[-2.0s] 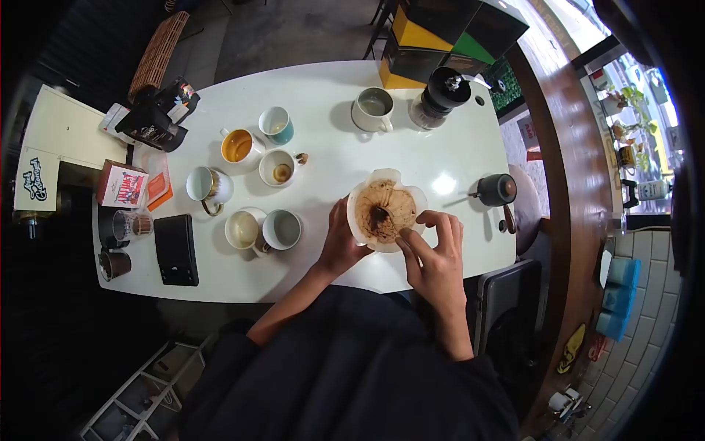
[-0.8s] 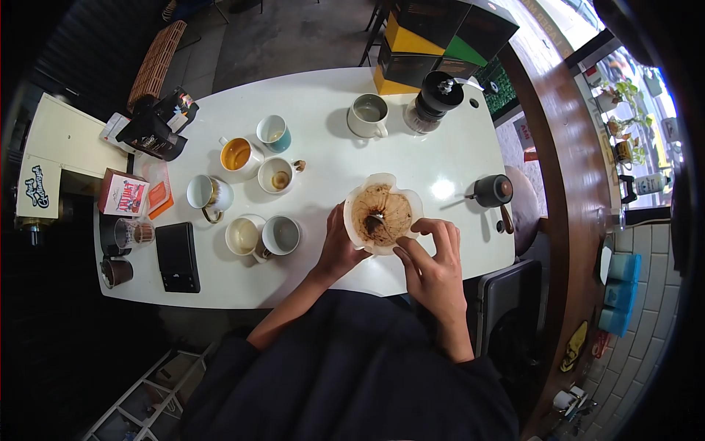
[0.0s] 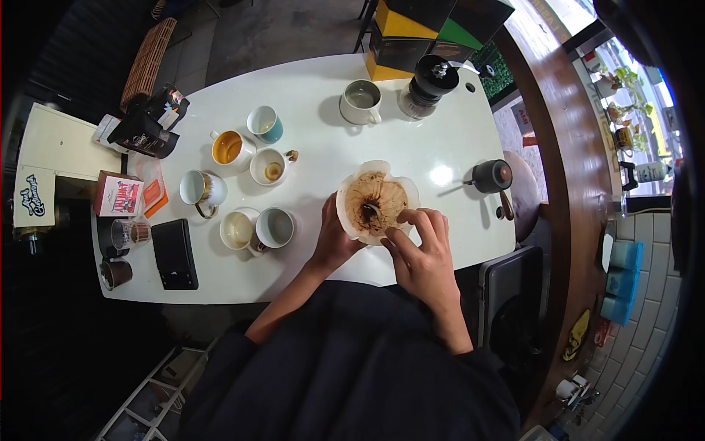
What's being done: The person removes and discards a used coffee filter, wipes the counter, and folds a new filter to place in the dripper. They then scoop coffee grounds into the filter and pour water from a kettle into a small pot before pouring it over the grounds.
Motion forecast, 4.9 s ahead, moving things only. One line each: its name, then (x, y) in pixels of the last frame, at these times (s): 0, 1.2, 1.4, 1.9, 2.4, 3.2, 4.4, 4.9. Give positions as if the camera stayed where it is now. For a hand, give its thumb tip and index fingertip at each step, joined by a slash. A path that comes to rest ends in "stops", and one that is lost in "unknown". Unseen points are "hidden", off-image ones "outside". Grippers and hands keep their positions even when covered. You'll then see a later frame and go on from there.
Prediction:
metal spoon: (382, 226) (408, 218) (410, 217) (404, 220) (421, 213) (430, 230) (451, 217) (434, 143)
left hand: (383, 238)/(367, 196) (380, 239)/(365, 197) (380, 238)/(364, 196) (378, 238)/(362, 195) (377, 239)/(355, 192) (345, 261)/(345, 257) (363, 294)/(360, 294) (382, 296)/(379, 295)
right hand: (391, 245)/(391, 235) (417, 233)/(422, 227) (417, 227)/(423, 223) (416, 221)/(422, 218) (457, 207)/(448, 215) (471, 230)/(459, 232) (479, 208)/(470, 212) (456, 135)/(445, 138)

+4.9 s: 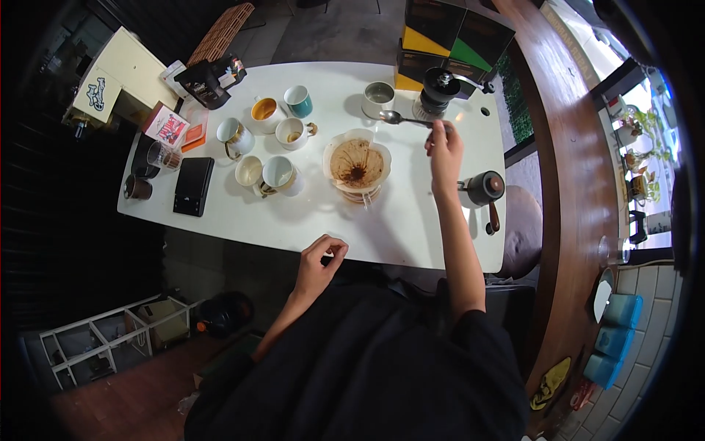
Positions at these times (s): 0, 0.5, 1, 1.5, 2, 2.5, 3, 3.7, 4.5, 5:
metal spoon: (411, 120) (386, 94) (385, 100) (393, 97) stops
left hand: (344, 248)/(342, 247) (301, 227)/(299, 226) (299, 224)/(297, 216) (333, 210)/(318, 173) (350, 197)/(329, 148) (349, 187)/(339, 150) (339, 175)/(341, 161) (350, 168)/(351, 126) (354, 165)/(350, 134) (364, 188)/(348, 136)
right hand: (436, 122)/(429, 126) (396, 85)/(399, 92) (393, 91)/(398, 98) (401, 113)/(406, 116) (377, 192)/(384, 157) (375, 177)/(378, 161) (371, 171)/(371, 163) (363, 171)/(361, 156) (360, 168)/(358, 152) (367, 152)/(367, 147)

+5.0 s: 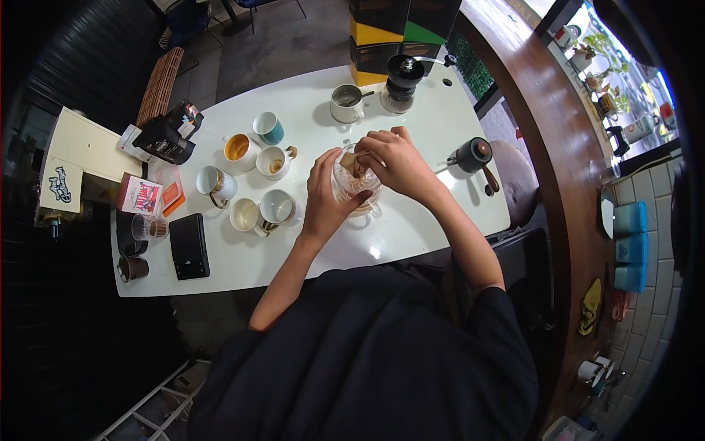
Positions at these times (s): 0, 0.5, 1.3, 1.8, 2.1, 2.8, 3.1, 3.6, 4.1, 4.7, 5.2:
coffee-stained paper filter: (354, 163) (363, 155) (364, 155) (365, 145) (365, 139) (361, 143) (357, 146) (423, 186) (552, 352) (544, 336) hidden
black plastic trash bag: hidden hidden (527, 311) (527, 311) (527, 311) (527, 311) (527, 311) (527, 311) (527, 311) (529, 328) (535, 329)
left hand: (372, 195)/(340, 150) (354, 225)/(316, 181) (329, 249)/(316, 220) (354, 179)/(342, 127) (363, 167)/(366, 141) (365, 168)/(366, 154) (344, 170)/(342, 132) (372, 260)/(369, 254) (501, 307)/(499, 306) (539, 331)/(543, 323) (547, 340)/(550, 340)
right hand: (366, 160)/(363, 155) (376, 154)/(373, 147) (372, 154)/(374, 146) (380, 136)/(377, 128) (372, 130)/(371, 119) (367, 134)/(364, 125) (367, 142)/(365, 133) (443, 201)/(450, 192) (558, 364)/(561, 362) (549, 357)/(553, 361) (546, 350)/(549, 350)

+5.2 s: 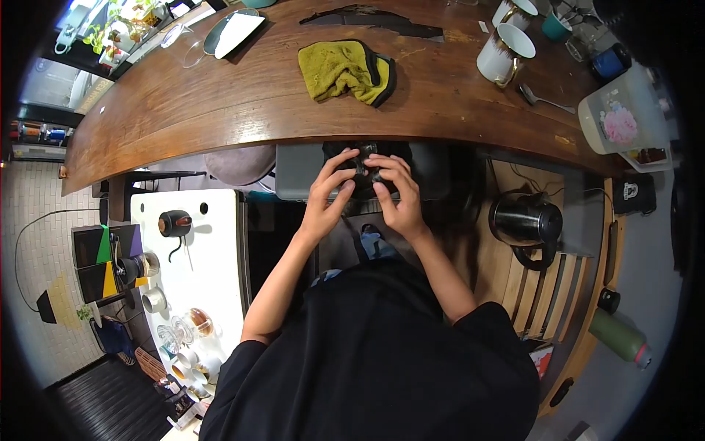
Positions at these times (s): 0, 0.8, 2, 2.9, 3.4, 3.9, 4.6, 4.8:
yellow-green cloth: (347, 72) (347, 72) (347, 72) (347, 72) (328, 68) (337, 68) stops
left hand: (354, 184)/(359, 175) (366, 172)/(355, 155) (355, 166)/(359, 161) (294, 210)/(284, 195) (253, 237)/(267, 226) (311, 91)/(306, 73) (282, 251)/(273, 243) (268, 256)/(261, 249)
right hand: (377, 184)/(378, 180) (371, 172)/(368, 164) (372, 181)/(363, 167) (372, 211)/(369, 208) (326, 88)/(325, 59) (365, 80)/(368, 74) (219, 65)/(212, 48) (218, 47)/(220, 46)

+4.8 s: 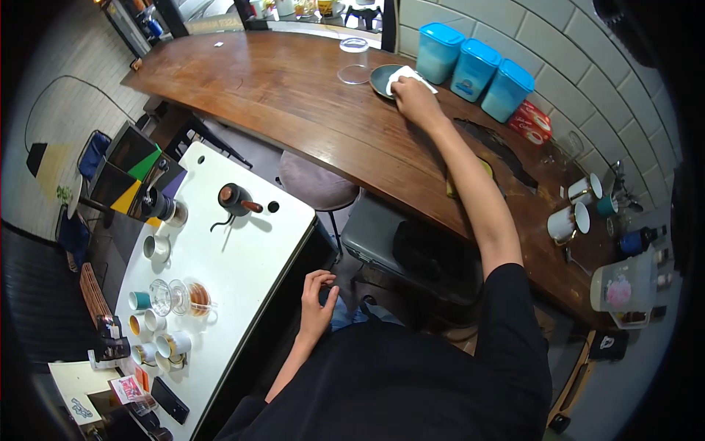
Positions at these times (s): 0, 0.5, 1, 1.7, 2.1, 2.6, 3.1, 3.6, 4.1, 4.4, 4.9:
white paper filter: (410, 80) (402, 84) (352, 178) (356, 187) (377, 210) (384, 196) (450, 221) (432, 265) (437, 279) (441, 281) (428, 273)
white paper filter stack: hidden hidden hidden hidden hidden (349, 178) (387, 86) (447, 109) (447, 109) (447, 111) (403, 80)
left hand: (337, 288)/(333, 279) (311, 223)/(310, 206) (326, 169)/(343, 136) (369, 211)/(352, 153) (380, 226)/(380, 171) (354, 187)/(379, 166) (377, 58)/(399, 70) (427, 83)/(415, 69) (429, 94)/(415, 79) (422, 100)/(410, 88) (403, 49)/(400, 45)
right hand: (395, 93)/(396, 93) (422, 78)/(425, 78) (397, 223)/(403, 212) (379, 221)/(377, 208) (379, 177)/(374, 164) (397, 156)/(399, 152) (494, 202)/(495, 197) (475, 246)/(477, 244) (479, 261)/(481, 259) (481, 264)/(483, 262) (467, 251)/(468, 249)

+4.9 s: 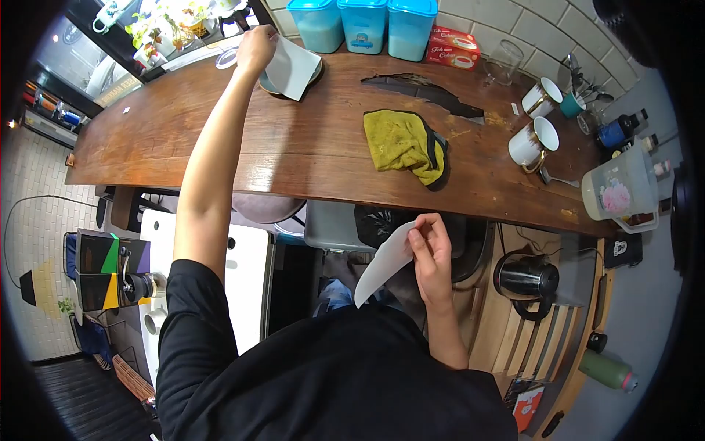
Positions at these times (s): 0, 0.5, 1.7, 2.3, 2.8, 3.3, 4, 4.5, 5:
white paper filter: (384, 262) (345, 272) (234, 404) (222, 416) (208, 421) (208, 421) (212, 413) stops
left hand: (277, 36)/(275, 33) (286, 190)/(286, 194) (238, 418)/(239, 417) (226, 427)/(229, 426) (220, 425)/(208, 426) (216, 420)/(207, 417) (212, 414)/(216, 413) stops
right hand: (411, 231)/(414, 227) (357, 233)/(360, 228) outside outside (235, 433)/(222, 429) (222, 422)/(214, 421) (225, 416)/(219, 415) (218, 415)/(214, 409) (215, 408)/(212, 406)

